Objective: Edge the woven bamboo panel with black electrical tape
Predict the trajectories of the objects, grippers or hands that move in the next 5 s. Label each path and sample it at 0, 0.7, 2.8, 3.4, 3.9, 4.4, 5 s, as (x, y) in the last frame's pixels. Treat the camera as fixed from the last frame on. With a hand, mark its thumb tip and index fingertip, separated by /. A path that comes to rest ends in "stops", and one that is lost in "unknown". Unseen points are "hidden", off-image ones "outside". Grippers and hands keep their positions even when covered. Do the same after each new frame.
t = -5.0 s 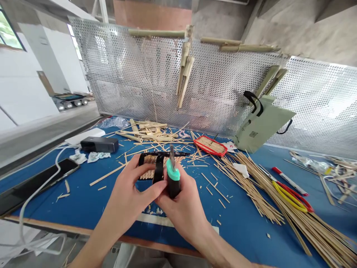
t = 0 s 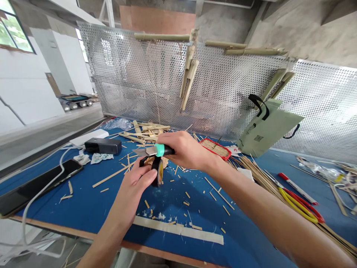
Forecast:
black electrical tape roll: (157, 170) (163, 193) (164, 217) (164, 212) hidden hidden (163, 192)
woven bamboo panel with black edging: (155, 163) (177, 176) (180, 228) (179, 224) (180, 218) (181, 223) (181, 213)
black and teal utility knife: (162, 150) (187, 146) (191, 178) (199, 178) (203, 178) (200, 173) (197, 173)
left hand: (154, 165)/(158, 176) (172, 189)/(167, 211) (171, 196)/(162, 216) (169, 193)/(160, 208) unknown
right hand: (161, 150)/(165, 156) (180, 151)/(190, 157) (185, 190)/(187, 189) (192, 192)/(198, 193) (194, 192)/(201, 194) (192, 186)/(197, 188) (196, 176)/(201, 176)

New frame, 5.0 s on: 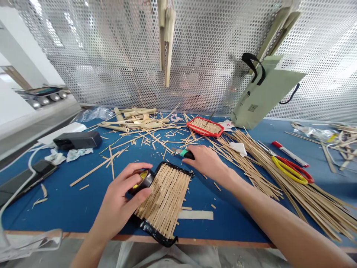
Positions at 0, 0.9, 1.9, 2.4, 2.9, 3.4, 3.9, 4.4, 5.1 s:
black electrical tape roll: (142, 182) (146, 187) (136, 222) (77, 241) (61, 265) outside outside (126, 229) (166, 158)
black and teal utility knife: (187, 154) (194, 155) stops
left hand: (150, 185)/(139, 199) (159, 193)/(148, 197) (127, 250)/(139, 239) (75, 245)/(85, 241) outside outside outside (117, 257)/(127, 250) (171, 159)/(161, 165)
right hand: (184, 158)/(190, 157) (161, 183)/(161, 185) (150, 186)/(152, 193) (100, 196)/(103, 202) (87, 218)/(93, 223) (79, 221)/(94, 208) (67, 215)/(85, 226) (131, 202)/(141, 197) (185, 154)/(180, 152)

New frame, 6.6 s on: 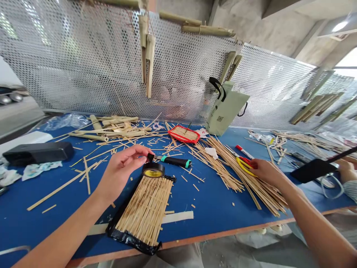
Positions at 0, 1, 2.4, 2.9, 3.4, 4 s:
black electrical tape roll: (153, 170) (145, 160) (132, 162) stops
red and yellow handled scissors: (245, 165) (229, 162) (225, 158) (232, 164) stops
left hand: (146, 157)/(148, 157) (151, 159)/(149, 149) (140, 159)/(142, 142) (137, 167)/(150, 154) (135, 172)/(153, 158) (150, 174)/(149, 170)
right hand: (250, 167)/(252, 170) (222, 166)/(224, 158) (223, 158)/(225, 158) (190, 155)/(188, 154) (160, 158)/(158, 162) (161, 178)/(157, 159)

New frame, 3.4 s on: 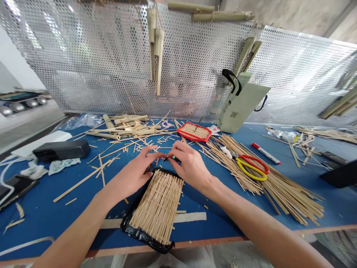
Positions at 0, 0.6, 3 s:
woven bamboo panel with black edging: (155, 207) (155, 208) (178, 178)
left hand: (146, 170)/(163, 157) (161, 173)/(159, 168) unknown
right hand: (171, 157)/(169, 161) (172, 177)/(168, 158) (182, 181)/(190, 183)

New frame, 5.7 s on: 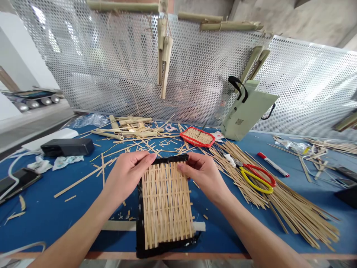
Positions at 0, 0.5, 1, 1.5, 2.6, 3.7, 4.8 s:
black electrical tape roll: hidden (138, 168) (164, 161) (166, 162) (154, 168) (143, 172) (143, 171)
woven bamboo panel with black edging: (166, 204) (167, 217) stops
red and yellow handled scissors: (254, 176) (254, 176) (254, 176) (254, 176) (254, 176) (260, 165) (187, 165)
left hand: (156, 155)/(145, 173) (140, 174)/(135, 176) (166, 170)/(165, 169) (165, 171)/(165, 172) (166, 167)/(168, 166) (149, 149)/(148, 150) (148, 149)/(146, 150)
right hand: (175, 164)/(178, 168) (181, 168)/(180, 167) (177, 163)/(171, 159) (177, 162)/(176, 164) (170, 165)/(168, 170) (258, 166)/(259, 166) (184, 174)/(183, 157)

